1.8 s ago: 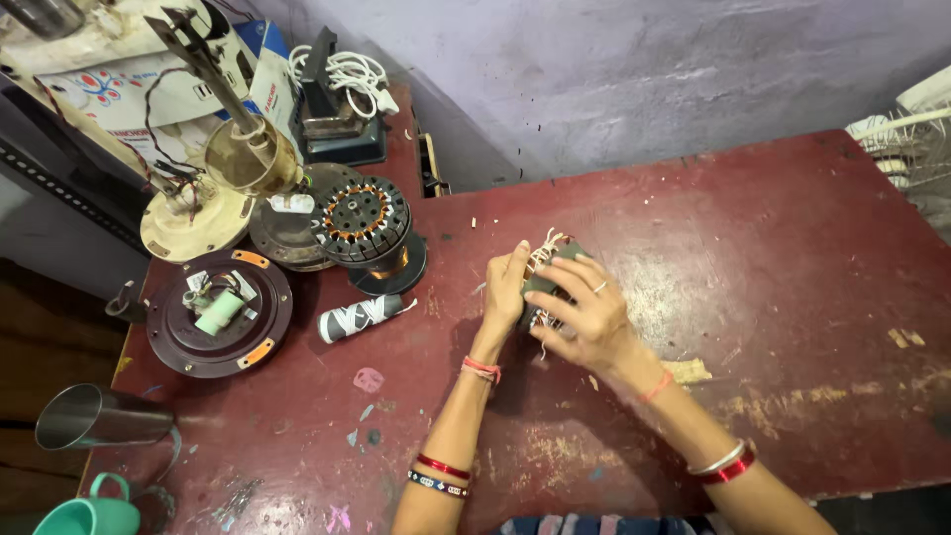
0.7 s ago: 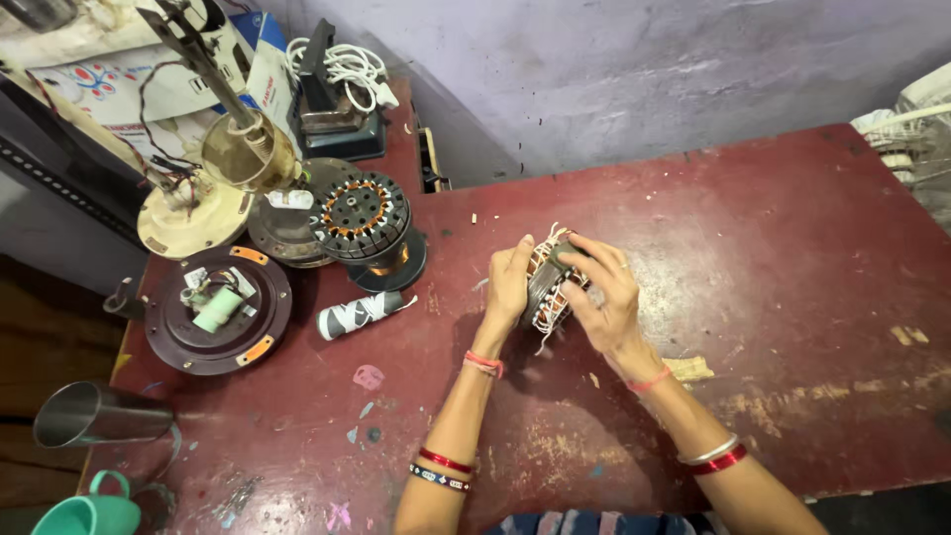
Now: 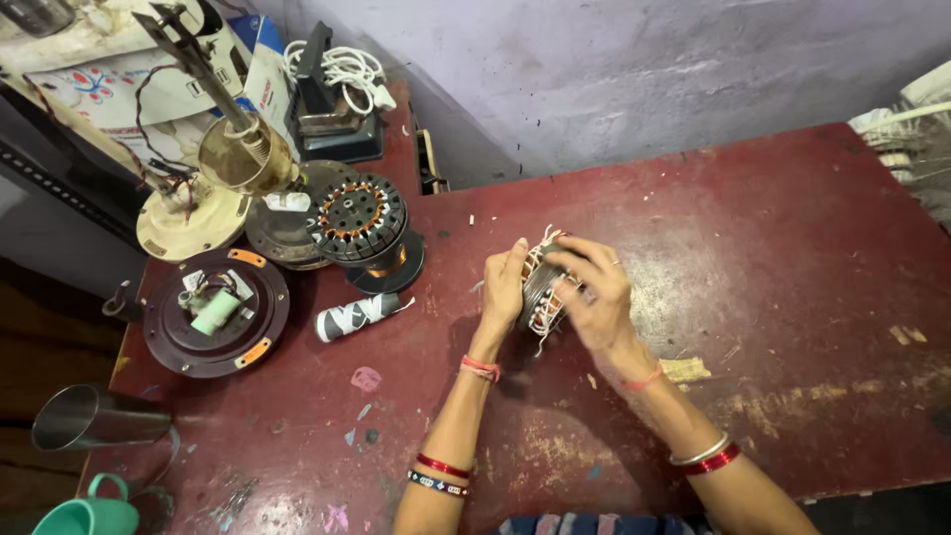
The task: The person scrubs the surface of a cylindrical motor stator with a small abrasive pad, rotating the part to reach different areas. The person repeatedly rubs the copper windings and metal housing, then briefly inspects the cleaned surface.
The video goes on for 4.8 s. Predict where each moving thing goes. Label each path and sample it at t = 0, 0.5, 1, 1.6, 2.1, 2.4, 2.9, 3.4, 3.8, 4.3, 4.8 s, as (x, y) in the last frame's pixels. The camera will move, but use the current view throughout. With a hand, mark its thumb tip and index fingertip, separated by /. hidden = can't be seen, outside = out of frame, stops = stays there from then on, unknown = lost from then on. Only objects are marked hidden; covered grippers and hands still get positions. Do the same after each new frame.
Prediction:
dark abrasive pad: (557, 253) (584, 252) (604, 262) (617, 252) (556, 257) (549, 273) (563, 248) (543, 276) (549, 270) (567, 249) (548, 266)
left hand: (518, 243)/(527, 276) (519, 243)/(530, 276) (540, 252)/(545, 270) (541, 234)/(544, 271) (516, 231)/(520, 272) stops
right hand: (553, 280)/(549, 255) (593, 254)/(578, 246) (606, 272)/(603, 267) (614, 255)/(612, 237) (567, 267)/(561, 246) (556, 283)/(552, 259) (571, 265)/(566, 242) (549, 300)/(546, 267) (559, 283)/(558, 251) (577, 270)/(573, 242) (554, 293)/(556, 256)

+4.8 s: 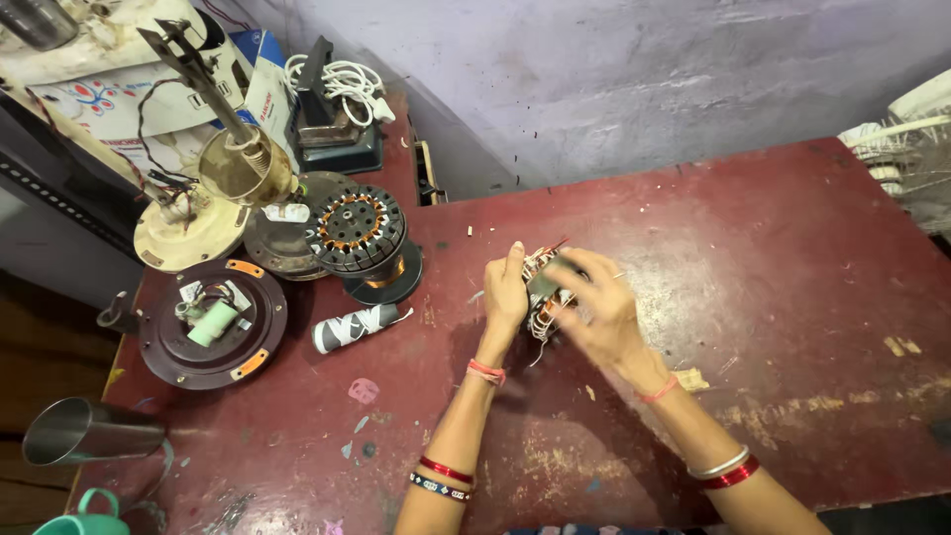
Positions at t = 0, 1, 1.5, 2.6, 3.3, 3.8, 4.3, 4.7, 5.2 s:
dark abrasive pad: (548, 278) (562, 263) (547, 282) (561, 262) (570, 263) (565, 277) (556, 274) (555, 275) (564, 260)
right hand: (555, 305)/(557, 268) (565, 284)/(564, 254) (549, 314)/(550, 275) (574, 295)/(572, 263) (579, 282)/(569, 256) (560, 312)/(553, 280) (553, 304)/(545, 276) (552, 299)/(547, 277) (567, 275)/(561, 256)

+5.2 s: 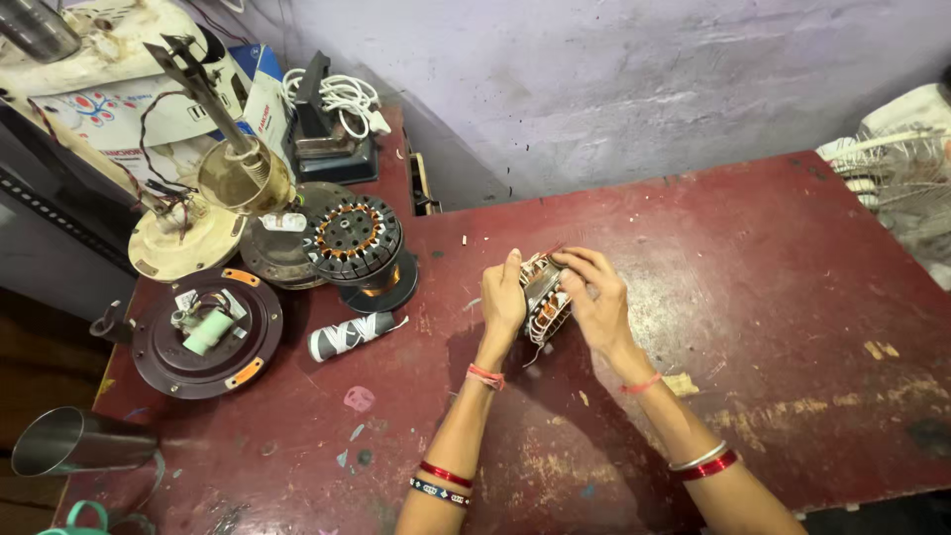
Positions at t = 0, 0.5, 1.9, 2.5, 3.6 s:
right hand: (561, 277)/(554, 258) (547, 306)/(544, 277) (540, 306)/(539, 278) (546, 296)/(544, 269) (557, 289)/(557, 261)

